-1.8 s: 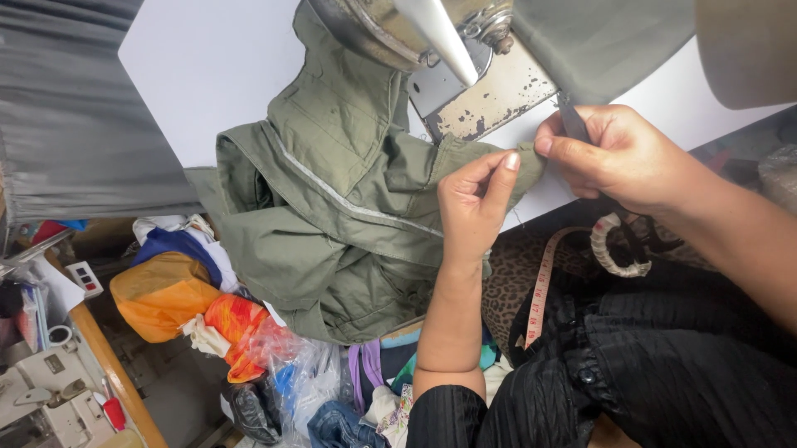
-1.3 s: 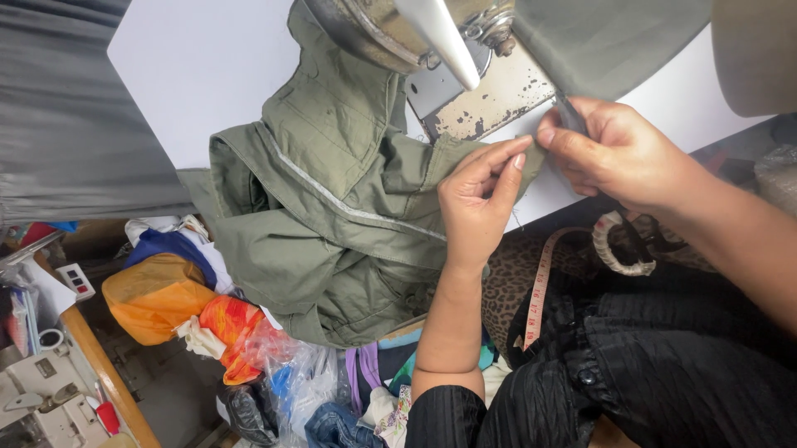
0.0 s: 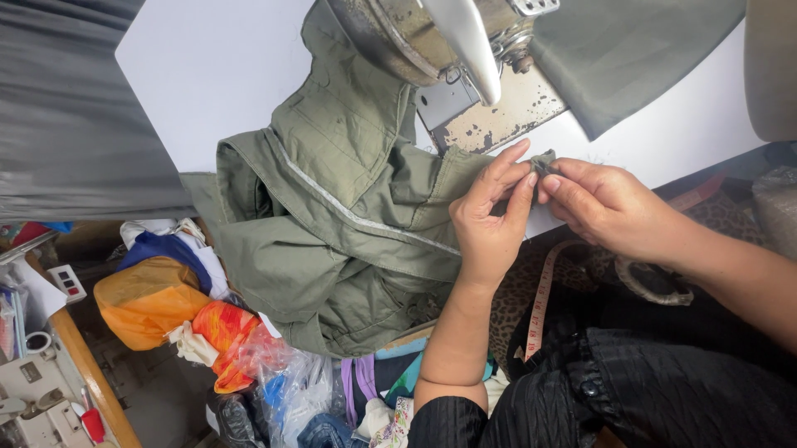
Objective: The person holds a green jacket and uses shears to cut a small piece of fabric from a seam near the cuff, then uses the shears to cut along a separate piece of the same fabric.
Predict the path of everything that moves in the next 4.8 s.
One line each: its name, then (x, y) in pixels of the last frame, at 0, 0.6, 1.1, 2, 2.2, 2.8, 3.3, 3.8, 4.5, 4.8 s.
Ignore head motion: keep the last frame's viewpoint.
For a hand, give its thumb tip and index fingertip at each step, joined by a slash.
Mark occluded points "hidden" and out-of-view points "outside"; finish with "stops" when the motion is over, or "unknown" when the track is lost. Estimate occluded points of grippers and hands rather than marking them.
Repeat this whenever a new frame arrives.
black tailor's shears: (604, 224) (609, 210) (630, 201) (608, 211) (607, 212) (606, 209) (607, 209) (601, 208) (631, 210) (637, 210)
left hand: (530, 177)/(522, 147) (531, 180)/(527, 156) (516, 171)/(523, 173) (531, 183)/(522, 165) (521, 179)/(521, 173) (518, 188)/(520, 191) (512, 190)/(514, 196) (522, 190)/(529, 191) (509, 193)/(514, 200) (510, 195)/(514, 200)
right hand: (549, 180)/(546, 207) (548, 190)/(570, 201) (546, 190)/(570, 191) (544, 175)/(562, 192) (540, 179)/(562, 199) (543, 181)/(539, 178) (535, 184)/(545, 183) (538, 180)/(554, 194) (548, 207)/(558, 236) (543, 215)/(562, 239)

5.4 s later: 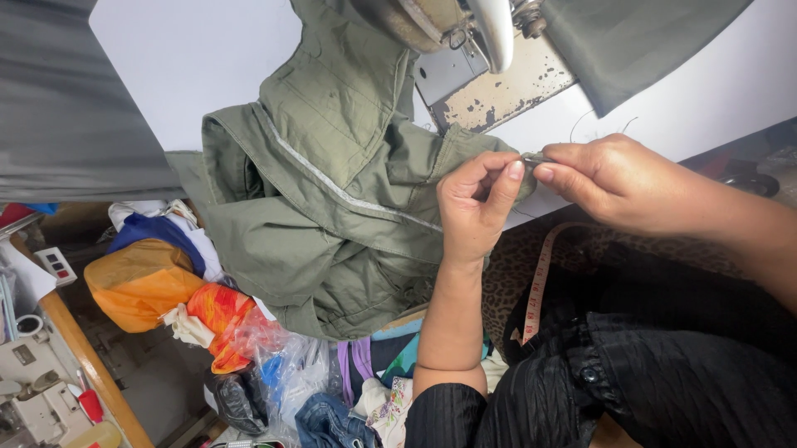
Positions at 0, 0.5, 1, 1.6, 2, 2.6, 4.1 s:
black tailor's shears: (641, 174) (639, 157) (601, 189) (604, 192) (601, 186) (607, 186) (610, 191)
left hand: (518, 165)/(523, 170) (505, 159)/(510, 166) (506, 158)/(509, 164) (510, 153)/(514, 170) (522, 161)/(525, 140) (523, 157)/(511, 159) (534, 151)/(523, 123)
right hand: (540, 176)/(574, 199) (614, 94)/(584, 128) (532, 165)/(538, 171) (534, 166)/(542, 175) (531, 150)/(543, 157) (542, 153)/(544, 162) (577, 143)/(552, 148)

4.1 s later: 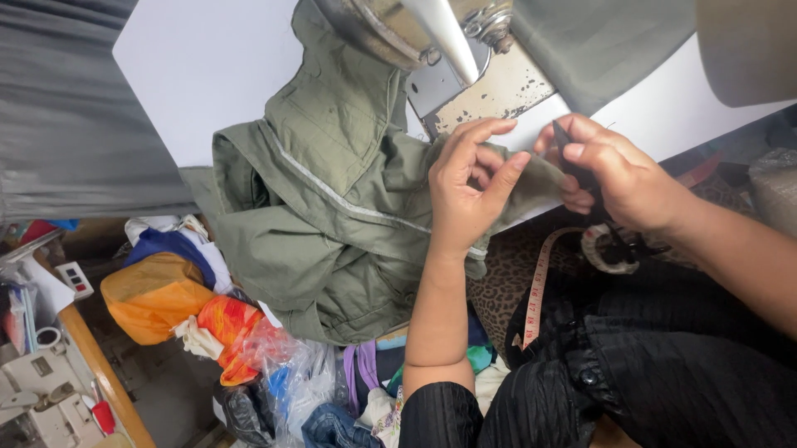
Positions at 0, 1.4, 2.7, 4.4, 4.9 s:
olive green jacket: (341, 199) (319, 153) (330, 157) (350, 176) (350, 178)
black tailor's shears: (598, 193) hidden hidden (708, 117) (604, 221)
left hand: (522, 156)/(510, 131) (404, 119)/(400, 99) (434, 69)/(428, 66) (509, 174)/(511, 173) (510, 173)/(501, 161)

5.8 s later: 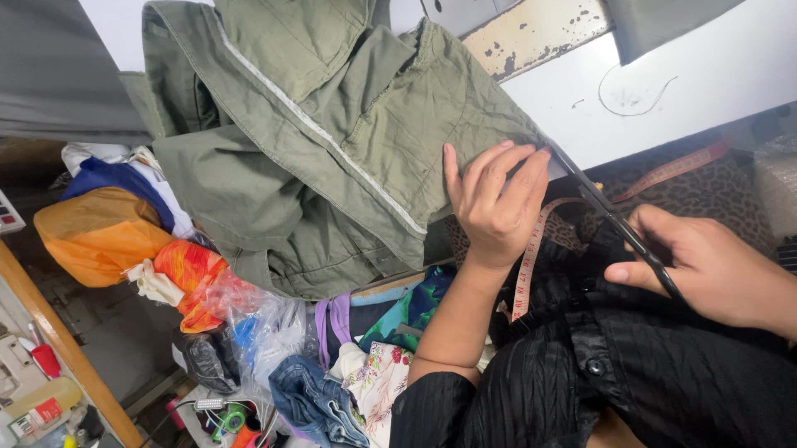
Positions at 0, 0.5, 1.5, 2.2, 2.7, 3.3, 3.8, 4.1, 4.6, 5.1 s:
olive green jacket: (330, 137) (331, 139) (335, 138) (339, 136) (341, 136) (341, 133) (344, 136) stops
black tailor's shears: (595, 199) (606, 203) (619, 205) (609, 194) (615, 196) (618, 190) (625, 196) (618, 188) (624, 189) (639, 197)
left hand: (537, 153)/(547, 157) (539, 153)/(548, 155) (544, 156)/(554, 153) (549, 162)/(557, 159) (560, 152)/(507, 75) (567, 157)/(500, 77) (560, 151)/(508, 87) (565, 157)/(507, 86) (572, 157)/(509, 88) (570, 152)/(513, 84)
right hand: (610, 270)/(653, 259) (623, 278)/(673, 275) (636, 278)/(692, 277) (627, 268)/(677, 265) (636, 266)/(688, 275) (628, 269)/(697, 252) (645, 279)/(697, 260) (620, 281)/(699, 247) (624, 279)/(708, 249) (645, 290)/(720, 261)

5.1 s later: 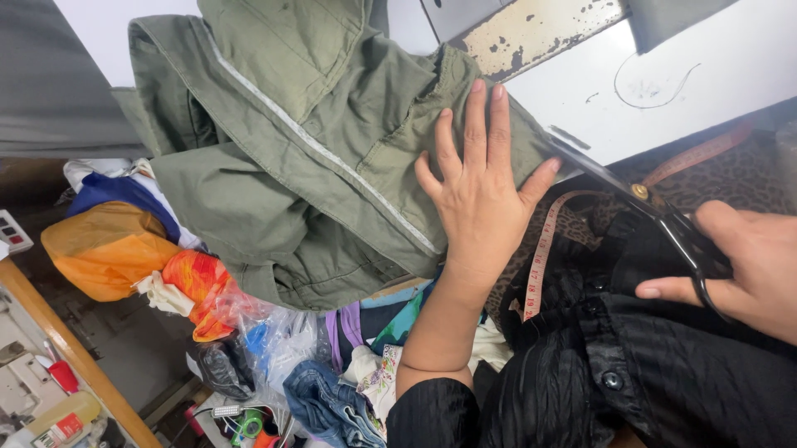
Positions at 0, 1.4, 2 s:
olive green jacket: (334, 151) (338, 159) (352, 164)
black tailor's shears: (636, 195) (610, 196) (585, 189)
left hand: (560, 157)/(496, 91) (525, 146)/(478, 117) (518, 146)/(478, 128)
right hand: (645, 291)/(722, 258) (614, 271)/(673, 249) (585, 278)/(647, 229)

